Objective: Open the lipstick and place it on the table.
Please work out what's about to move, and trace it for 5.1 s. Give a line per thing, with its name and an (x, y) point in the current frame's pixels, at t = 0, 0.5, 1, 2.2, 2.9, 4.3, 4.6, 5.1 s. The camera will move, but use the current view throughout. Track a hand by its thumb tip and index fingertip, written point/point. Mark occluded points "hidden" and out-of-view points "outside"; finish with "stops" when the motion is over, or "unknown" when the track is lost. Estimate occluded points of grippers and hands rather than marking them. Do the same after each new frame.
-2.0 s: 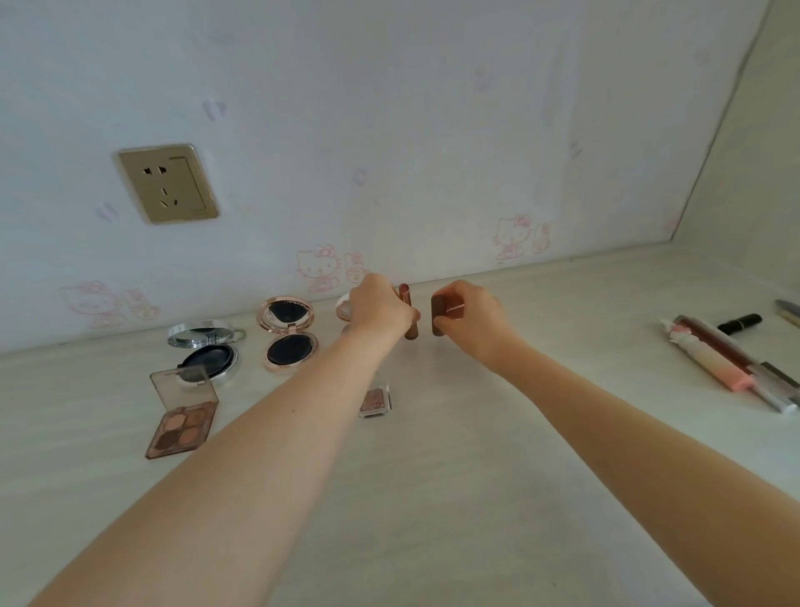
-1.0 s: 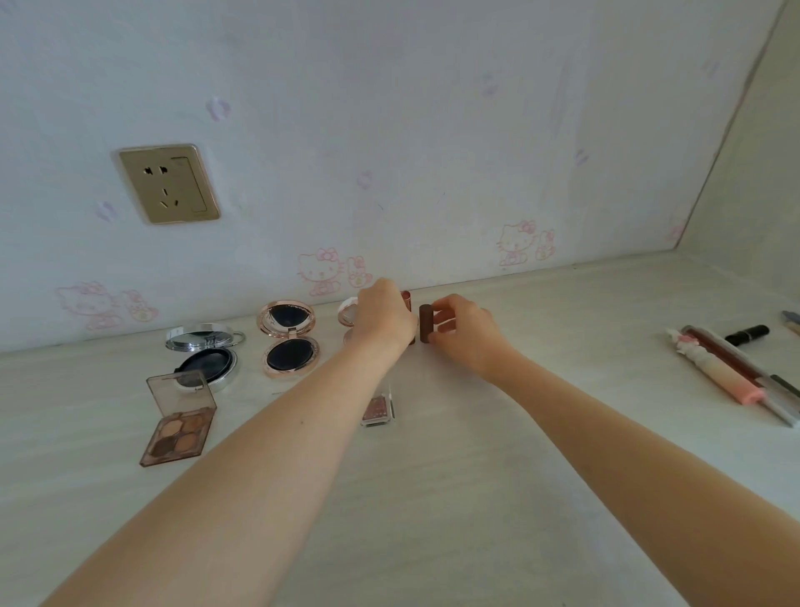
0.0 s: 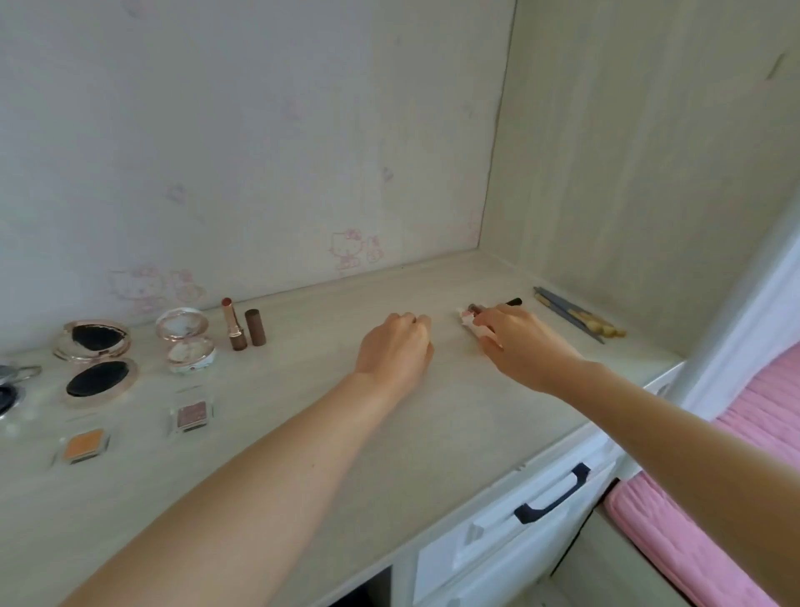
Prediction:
small black lipstick: (502, 309) (504, 308) (508, 310) (187, 405) (59, 513) (7, 515) (38, 483) (123, 471)
black lipstick cap: (514, 303) (513, 304) (523, 308) (226, 399) (96, 479) (55, 470) (87, 434) (193, 407)
left hand: (421, 331)/(419, 329) (500, 301)/(495, 305) (493, 299)/(494, 299) (189, 416)/(184, 405) (76, 509)/(76, 493) (55, 505)/(29, 521) (23, 492)/(72, 485) (126, 475)/(122, 474)
right hand: (484, 331)/(476, 322) (534, 310)/(518, 288) (524, 307)/(517, 303) (217, 411)/(217, 399) (86, 486)/(74, 474) (55, 480)/(46, 464) (85, 441)/(79, 418) (187, 409)/(188, 394)

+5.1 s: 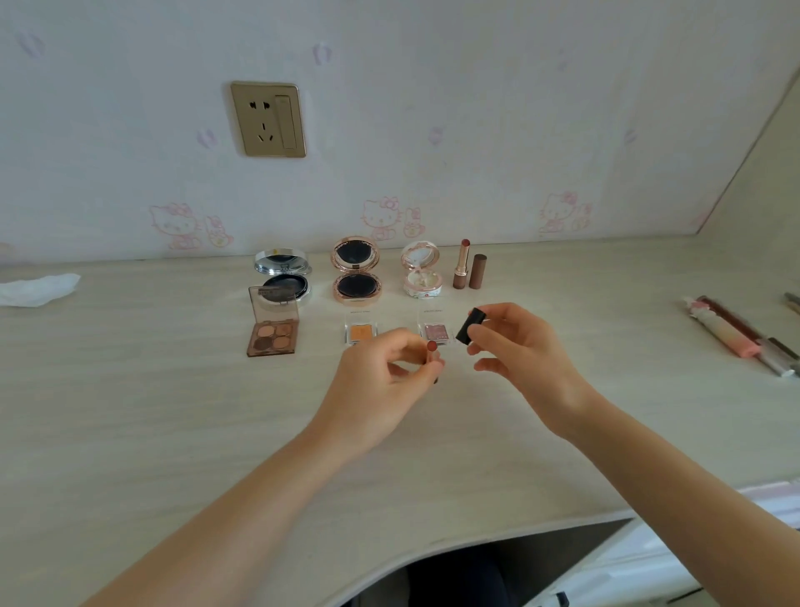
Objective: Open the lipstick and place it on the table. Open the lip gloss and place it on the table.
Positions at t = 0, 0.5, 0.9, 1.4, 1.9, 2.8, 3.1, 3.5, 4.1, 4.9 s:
small black lipstick: (432, 359) (495, 284) (472, 287) stops
black lipstick cap: (471, 325) (530, 295) (498, 289) (486, 290) stops
pink lip gloss with white bunny cap: (722, 329) (722, 329) (722, 329) (722, 329) (722, 329) (722, 329) (722, 329) (718, 326) (699, 331) (565, 326)
left hand: (439, 363)/(441, 361) (498, 283)/(495, 286) (478, 282)/(468, 283) (475, 287)/(462, 282) (478, 283)/(462, 280) (608, 291)/(609, 283) (682, 311)/(673, 314) (689, 317)/(710, 291) (675, 310)/(682, 308) (526, 315)/(528, 307)
right hand: (469, 326)/(467, 313) (527, 300)/(532, 290) (496, 293)/(497, 285) (488, 295)/(485, 286) (494, 296)/(496, 281) (703, 327)/(695, 307) (753, 326)/(748, 325) (736, 323)/(728, 308) (724, 336)/(722, 317) (594, 327)/(589, 317)

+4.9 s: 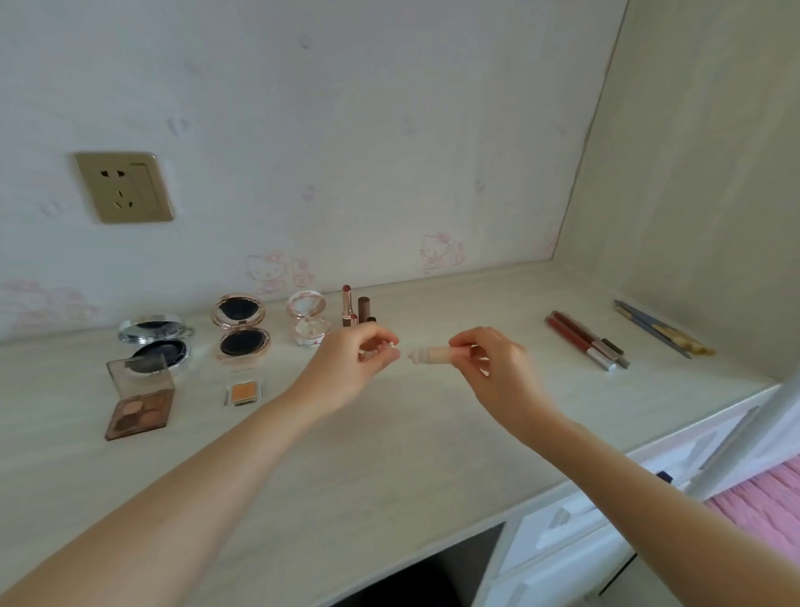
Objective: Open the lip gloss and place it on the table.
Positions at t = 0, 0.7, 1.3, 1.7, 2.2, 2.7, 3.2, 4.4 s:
pink lip gloss with white bunny cap: (432, 355) (323, 383) (284, 408) (253, 400) (242, 416) (254, 432) (262, 431) (260, 417)
left hand: (397, 351)/(400, 342) (293, 397)/(294, 380) (263, 421)/(264, 393) (252, 396)/(255, 378) (263, 414)/(268, 405) (270, 439)/(263, 397) (276, 441)/(252, 430) (274, 427)/(253, 420)
right hand: (456, 353)/(452, 344) (341, 380)/(337, 372) (307, 417)/(298, 395) (266, 416)/(271, 412) (264, 372)/(255, 361) (286, 407)/(279, 403) (267, 418)/(281, 420) (261, 404)/(274, 372)

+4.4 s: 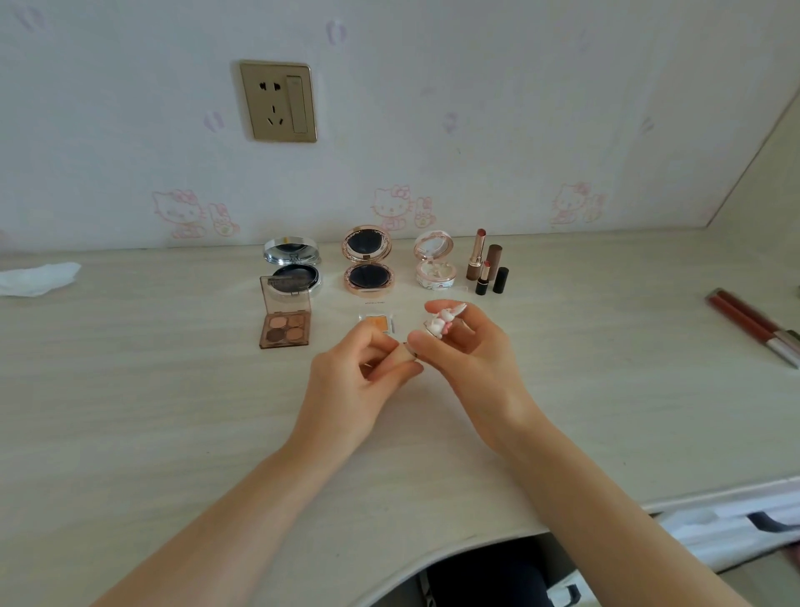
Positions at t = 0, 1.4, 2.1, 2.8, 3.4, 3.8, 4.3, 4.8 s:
pink lip gloss with white bunny cap: (405, 352) (411, 348) (422, 353) (489, 350) (531, 350) (508, 347) (506, 346) (513, 345)
left hand: (421, 365)/(401, 354) (415, 354)/(411, 347) (425, 359)/(423, 354) (513, 391)/(511, 348) (554, 387)/(559, 359) (542, 377)/(539, 349) stops
right hand: (410, 339)/(421, 309) (429, 330)/(440, 306) (434, 325)/(439, 294) (498, 315)/(491, 307) (521, 321)/(513, 314) (497, 320)/(498, 313) (489, 320)/(492, 320) (516, 308)/(514, 307)

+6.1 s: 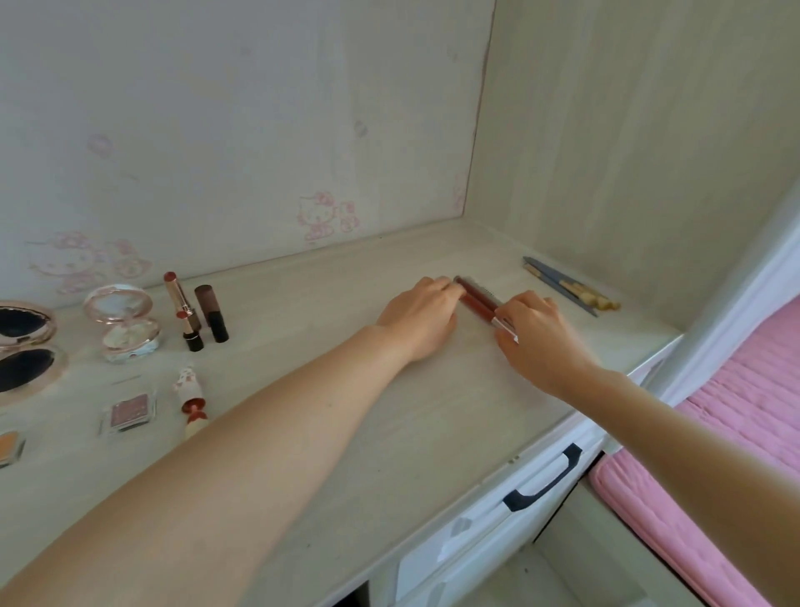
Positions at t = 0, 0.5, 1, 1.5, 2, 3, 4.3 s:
red lip gloss with silver cap: (486, 313) (479, 316) (451, 308) (264, 344) outside outside outside
left hand: (447, 307)/(462, 290) (443, 306)/(481, 292) (423, 301)/(438, 299) (230, 350)/(252, 333) outside outside outside
right hand: (504, 326)/(501, 316) (485, 320)/(495, 315) (463, 305)/(474, 303) (307, 330)/(307, 338) outside outside (3, 466)/outside

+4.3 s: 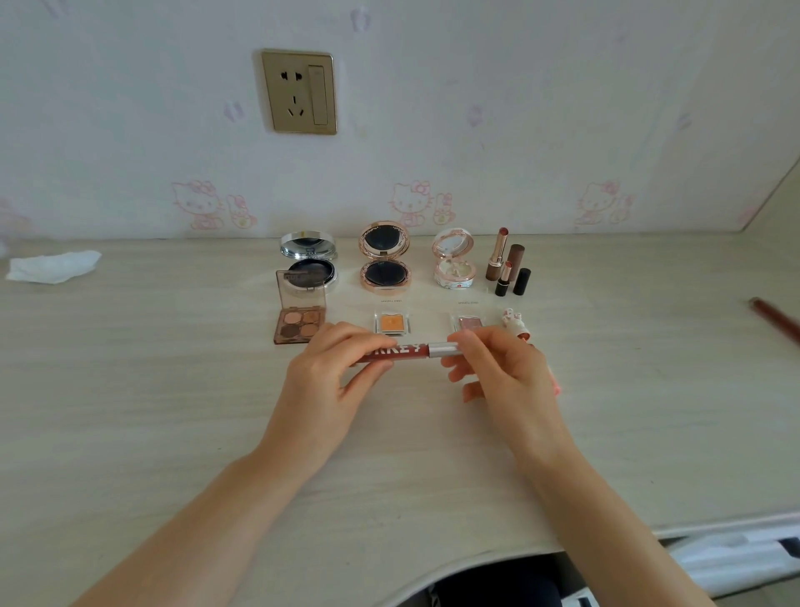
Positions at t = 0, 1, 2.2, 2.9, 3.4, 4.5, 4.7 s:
right hand: (460, 334)/(449, 337) (455, 337)/(448, 335) (451, 349)/(449, 328) (458, 348)/(447, 345) (455, 340)/(448, 347) (449, 347)/(443, 335) (453, 344)/(452, 316)

